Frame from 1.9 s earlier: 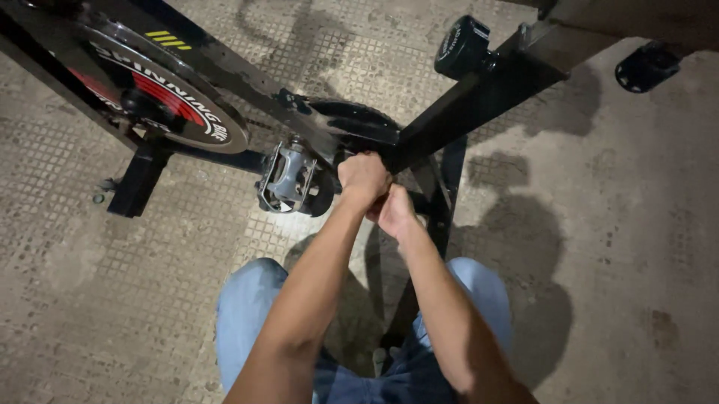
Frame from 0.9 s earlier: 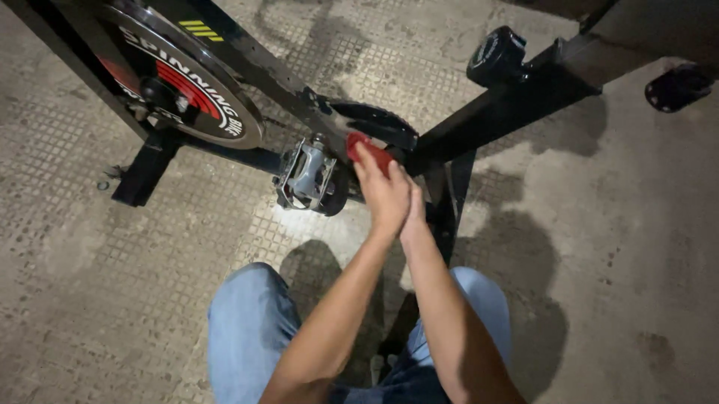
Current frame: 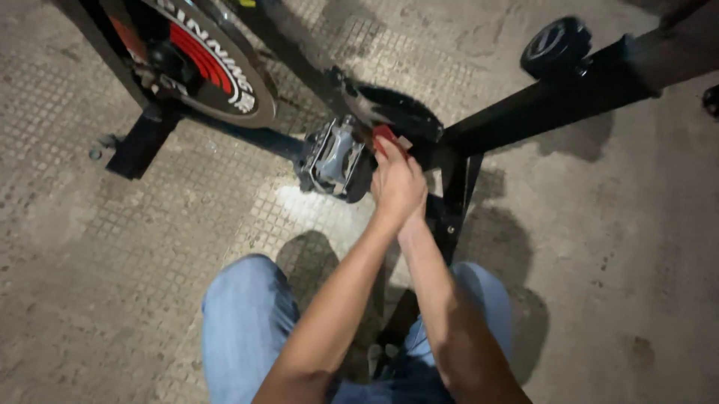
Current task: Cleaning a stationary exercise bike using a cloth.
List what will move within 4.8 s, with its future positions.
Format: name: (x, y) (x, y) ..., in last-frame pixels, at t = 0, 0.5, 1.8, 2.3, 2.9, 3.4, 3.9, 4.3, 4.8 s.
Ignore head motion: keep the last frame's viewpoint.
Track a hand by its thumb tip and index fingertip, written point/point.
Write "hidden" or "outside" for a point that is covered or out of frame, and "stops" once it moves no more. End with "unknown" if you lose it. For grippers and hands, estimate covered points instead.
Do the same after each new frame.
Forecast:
red cloth: (386, 139) (394, 153) (278, 112) (233, 45) (256, 18) (259, 33) (281, 54) (294, 67) (263, 24)
left hand: (413, 159)/(377, 135) (399, 170)/(389, 151) (281, 128)/(271, 104) (236, 53)/(219, 28) (268, 9)/outside (270, 26)/(243, 8) (276, 30)/(254, 24) (298, 53)/(284, 39) (281, 19)/outside
right hand: (412, 167)/(392, 157) (402, 173)/(393, 159) (324, 102)/(329, 96) (263, 125)/(279, 90) (274, 100)/(296, 68) (290, 99)/(302, 93) (291, 84)/(313, 92) (297, 82)/(317, 93) (291, 74)/(315, 91)

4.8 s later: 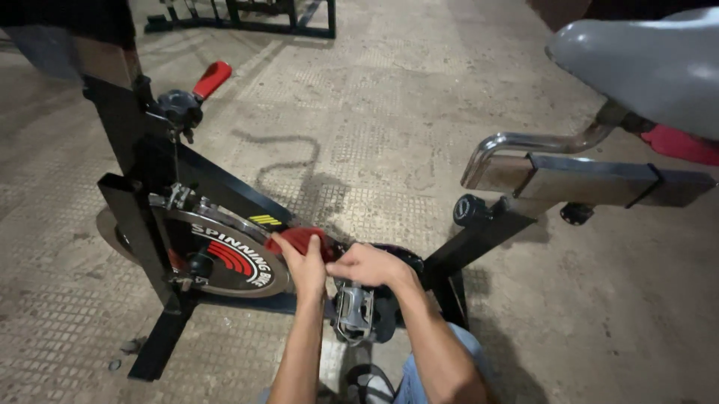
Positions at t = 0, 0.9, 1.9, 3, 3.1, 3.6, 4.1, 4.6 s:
red cloth: (301, 241) (325, 254) (334, 272) (289, 226) (296, 231) (296, 235) (297, 227) (279, 222)
left hand: (313, 237)/(276, 232) (326, 255)/(320, 242) (336, 268)/(337, 257) (303, 229)/(287, 220) (305, 229)/(266, 224) (303, 227)/(261, 224) (307, 228)/(270, 216) (281, 217)/(265, 205)
right hand: (333, 274)/(345, 277) (337, 275)/(345, 276) (341, 275)/(348, 274) (331, 282)/(346, 279) (331, 282)/(346, 279) (324, 271)/(328, 268) (319, 248)/(320, 240) (299, 276)/(310, 262)

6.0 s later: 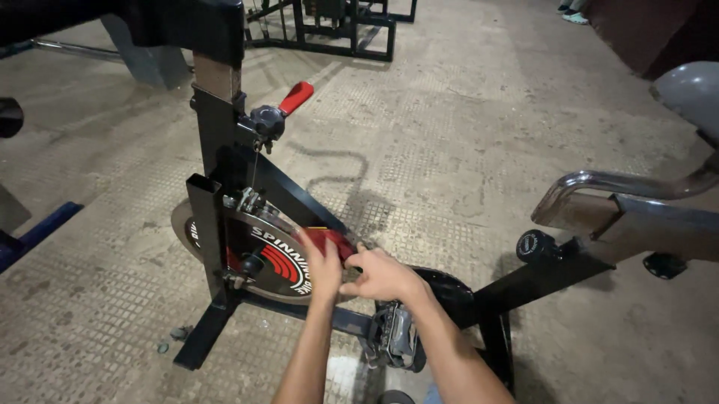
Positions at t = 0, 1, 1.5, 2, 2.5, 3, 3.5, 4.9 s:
red cloth: (326, 242) (340, 260) (321, 260) (307, 252) (315, 255) (339, 275) (340, 280) (291, 250)
left hand: (329, 238)/(300, 227) (347, 262)/(331, 246) (318, 256)/(297, 245) (301, 247)/(276, 240) (281, 252)/(298, 240) (327, 273)/(321, 263) (327, 279)/(303, 272) (313, 238)/(298, 242)
right hand: (344, 288)/(356, 275) (345, 293)/(344, 279) (343, 302)/(347, 284) (339, 295)/(338, 283) (340, 296)/(346, 266) (349, 285)/(367, 276) (344, 283)/(354, 274) (348, 323)/(346, 297)

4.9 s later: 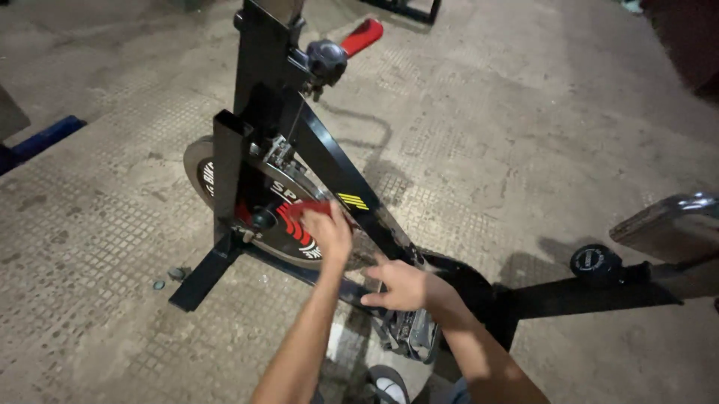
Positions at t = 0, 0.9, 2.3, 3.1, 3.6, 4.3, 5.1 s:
red cloth: (311, 212) (302, 196) (297, 191) (314, 216) (305, 190) (322, 227) (319, 236)
metal bike pedal: (409, 332) (399, 325) (409, 335) (420, 336) (428, 335) (420, 335) (420, 335)
left hand: (338, 204)/(319, 205) (328, 189)/(280, 190) (326, 186)/(281, 189) (342, 216)/(307, 212) (333, 190)/(294, 188) (323, 215)/(311, 209) (349, 250)/(335, 233)
right hand: (368, 302)/(366, 273) (372, 302)/(370, 283) (369, 312)/(370, 292) (371, 318)/(369, 298) (373, 309)/(370, 286) (343, 312)/(344, 260) (337, 271)/(330, 236)

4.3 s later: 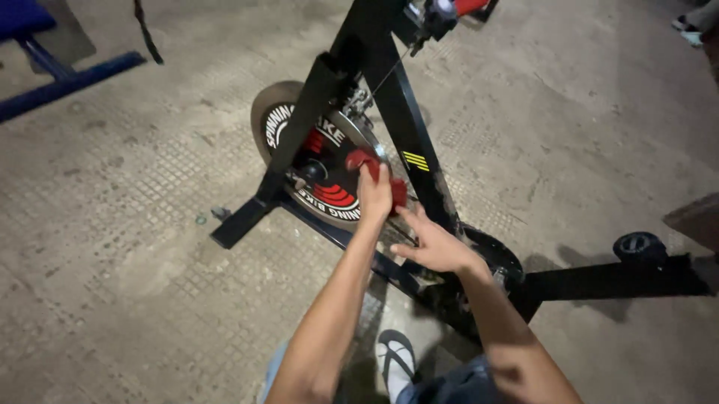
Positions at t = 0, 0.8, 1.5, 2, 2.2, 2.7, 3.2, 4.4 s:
red cloth: (379, 177) (381, 181) (366, 135) (369, 127) (363, 125) (384, 92) (399, 91) (380, 81)
left hand: (383, 165)/(371, 160) (407, 197)/(396, 181) (397, 149)/(382, 133) (384, 120)/(362, 103) (385, 134)/(365, 114) (415, 101)/(401, 106) (430, 105)/(411, 85) (411, 108)/(407, 90)
right hand: (394, 249)/(399, 207) (393, 214)/(389, 184) (378, 199)/(398, 147) (382, 219)/(397, 170) (391, 213)/(406, 167) (406, 198)/(423, 152) (409, 197)/(413, 162) (417, 191)/(422, 161)

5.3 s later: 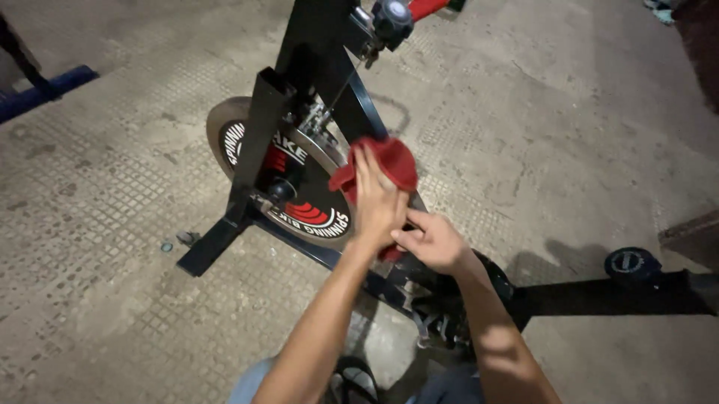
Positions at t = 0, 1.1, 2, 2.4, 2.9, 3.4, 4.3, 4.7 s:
red cloth: (380, 172) (396, 233) (435, 271) (448, 269) (440, 267) (432, 262) (395, 248) (367, 217)
left hand: (401, 185)/(388, 168) (395, 227)/(409, 221) (435, 238)/(447, 230) (441, 256)/(458, 243) (432, 242)/(444, 236) (431, 240)/(438, 231) (404, 225)/(412, 222) (366, 217)/(362, 191)
right hand: (395, 233)/(386, 217) (425, 234)/(418, 226) (430, 236)/(426, 233) (428, 227)/(425, 228) (428, 228)/(424, 228) (446, 230)/(441, 226) (410, 249)/(404, 237) (388, 260)/(381, 238)

